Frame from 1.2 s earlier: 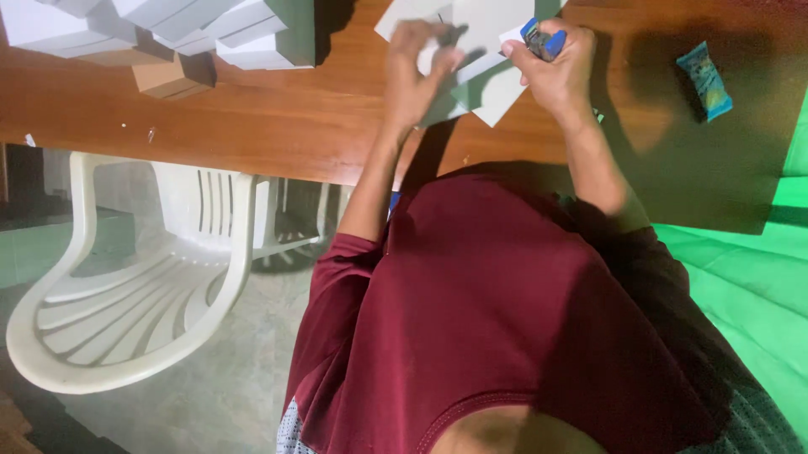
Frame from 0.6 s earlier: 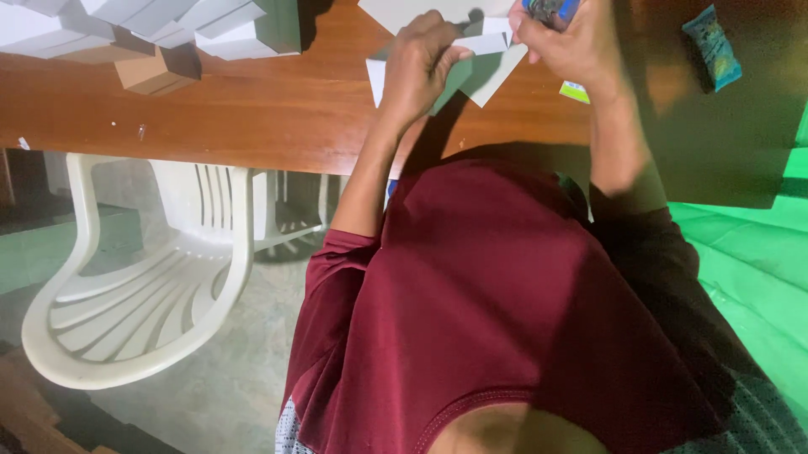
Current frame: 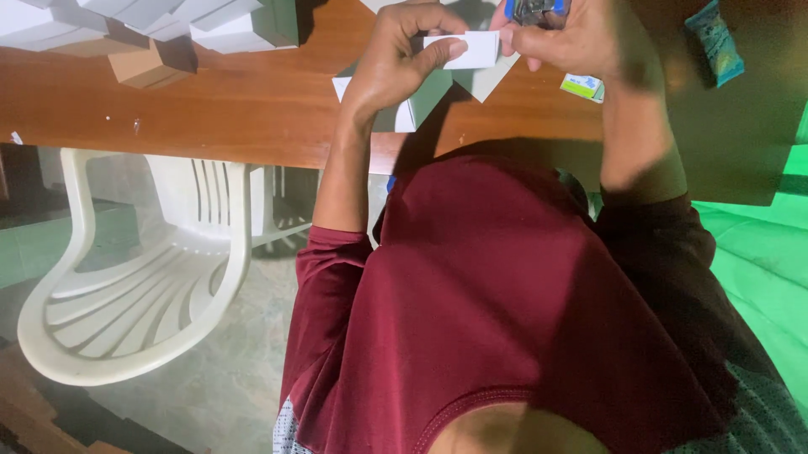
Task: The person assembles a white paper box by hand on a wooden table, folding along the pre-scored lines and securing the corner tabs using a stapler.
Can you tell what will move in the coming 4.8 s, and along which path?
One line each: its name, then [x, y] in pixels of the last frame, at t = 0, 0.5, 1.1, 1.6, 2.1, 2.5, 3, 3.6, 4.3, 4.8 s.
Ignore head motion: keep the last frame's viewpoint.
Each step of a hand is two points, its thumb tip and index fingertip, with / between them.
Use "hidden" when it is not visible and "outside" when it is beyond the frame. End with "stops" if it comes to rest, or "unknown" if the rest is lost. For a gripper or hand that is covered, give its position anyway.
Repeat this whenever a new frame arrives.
white paper box: [414, 78] [391, 85] [381, 73] [379, 61] [377, 39] [356, 18] [454, 20] [475, 22] [473, 59] [474, 67]
small blue stapler: [535, 10] [530, 34] [503, 79] [497, 76] [493, 61] [492, 34] outside outside [507, 6] [496, 27]
left hand: [466, 45]/[463, 37] [465, 63]/[466, 55] [469, 71]/[481, 61] [472, 69]/[475, 59] [469, 60]/[473, 47] [449, 30]/[446, 26] [363, 13]/outside outside outside [457, 6]/[448, 5]
right hand: [506, 34]/[504, 33] [500, 62]/[497, 51] [489, 112]/[506, 62] [488, 101]/[502, 69] [481, 86]/[504, 60] [476, 59]/[491, 43] outside [514, 4]/[525, 8] [473, 17]/[502, 22] [471, 32]/outside

